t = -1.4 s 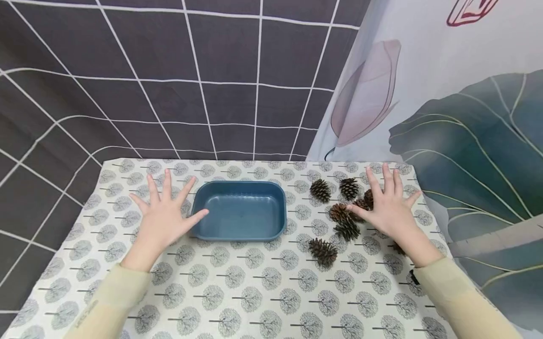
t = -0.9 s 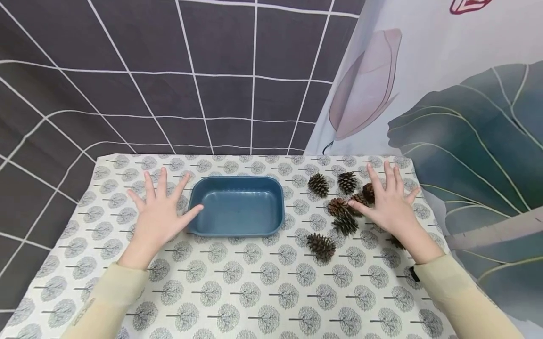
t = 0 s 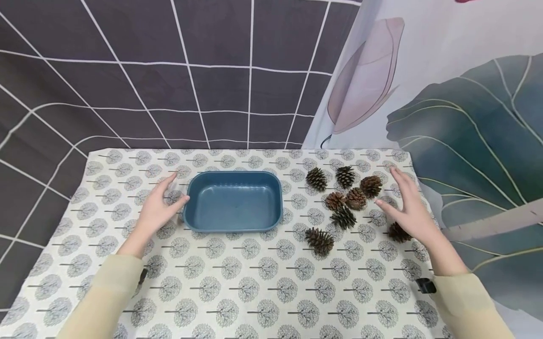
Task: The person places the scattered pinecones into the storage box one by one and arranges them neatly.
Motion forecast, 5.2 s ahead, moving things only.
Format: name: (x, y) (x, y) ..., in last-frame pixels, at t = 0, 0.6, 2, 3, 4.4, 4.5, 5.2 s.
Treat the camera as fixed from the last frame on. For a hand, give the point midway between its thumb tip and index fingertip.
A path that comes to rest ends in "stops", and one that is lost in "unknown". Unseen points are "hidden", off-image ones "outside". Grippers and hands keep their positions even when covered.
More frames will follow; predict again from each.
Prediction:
brown pinecone: (399, 232) (399, 232) (401, 228) (395, 212) (321, 185) (314, 185) (275, 186)
left hand: (183, 184) (190, 188) (196, 189) stops
right hand: (391, 183) (404, 203) (404, 226) (398, 208) (324, 181) (318, 181) (277, 181)

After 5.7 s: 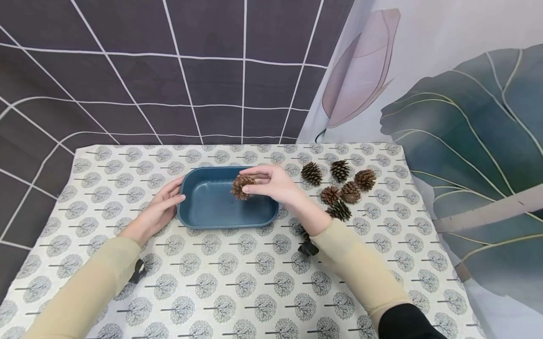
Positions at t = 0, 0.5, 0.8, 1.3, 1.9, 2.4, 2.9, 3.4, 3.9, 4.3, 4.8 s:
brown pinecone: (243, 187) (220, 199) (213, 207) (205, 214) (200, 215) stops
right hand: (244, 182) (219, 194) (211, 201) (202, 209) (198, 211) (203, 205) (201, 206) (210, 196) (239, 190) (277, 191) (301, 205)

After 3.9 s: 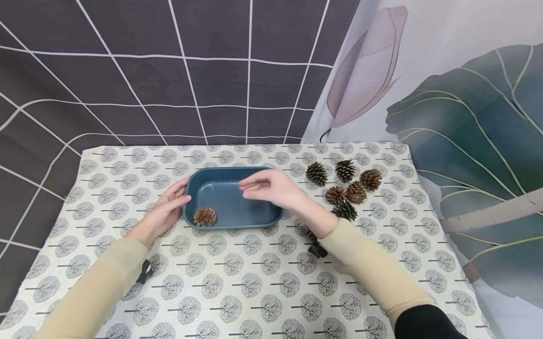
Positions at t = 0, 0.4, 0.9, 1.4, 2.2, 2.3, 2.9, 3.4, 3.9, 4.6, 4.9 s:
large dark brown pinecone: (313, 237) (313, 237) (313, 237) (313, 237) (323, 232) (323, 232) (323, 228) (314, 212) (293, 202) (261, 200) (247, 202)
right hand: (244, 190) (283, 191) (306, 206) (315, 224) (317, 235) (318, 235) (317, 230) (307, 211) (288, 198) (257, 197) (244, 200)

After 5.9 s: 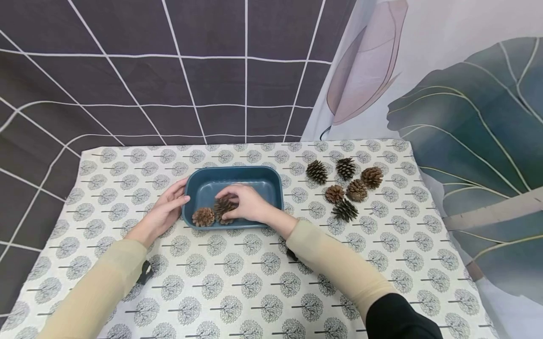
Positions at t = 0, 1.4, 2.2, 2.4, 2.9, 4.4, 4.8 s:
right hand: (222, 209) (220, 208) (254, 182) (267, 176) (310, 165) (381, 163) (382, 171)

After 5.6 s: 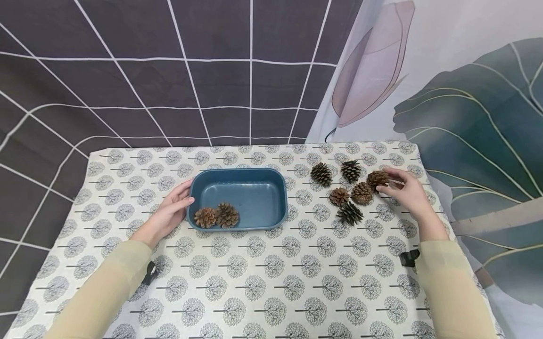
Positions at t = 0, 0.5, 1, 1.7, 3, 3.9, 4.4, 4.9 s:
round reddish-brown pinecone: (378, 181) (379, 180) (379, 175) (362, 167) (294, 185) (252, 208) (248, 212) (249, 216)
right hand: (386, 177) (386, 177) (388, 171) (374, 164) (305, 181) (258, 203) (251, 207) (253, 211)

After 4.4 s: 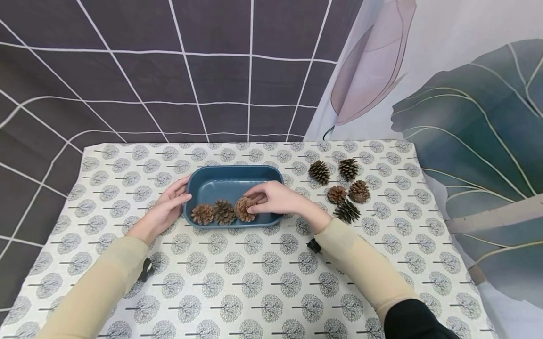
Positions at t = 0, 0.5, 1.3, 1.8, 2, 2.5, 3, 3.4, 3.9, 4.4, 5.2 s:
right hand: (249, 205) (251, 208) (246, 208) (246, 205) (246, 203) (264, 188) (295, 177) (319, 172) (345, 173) (366, 175) (373, 181)

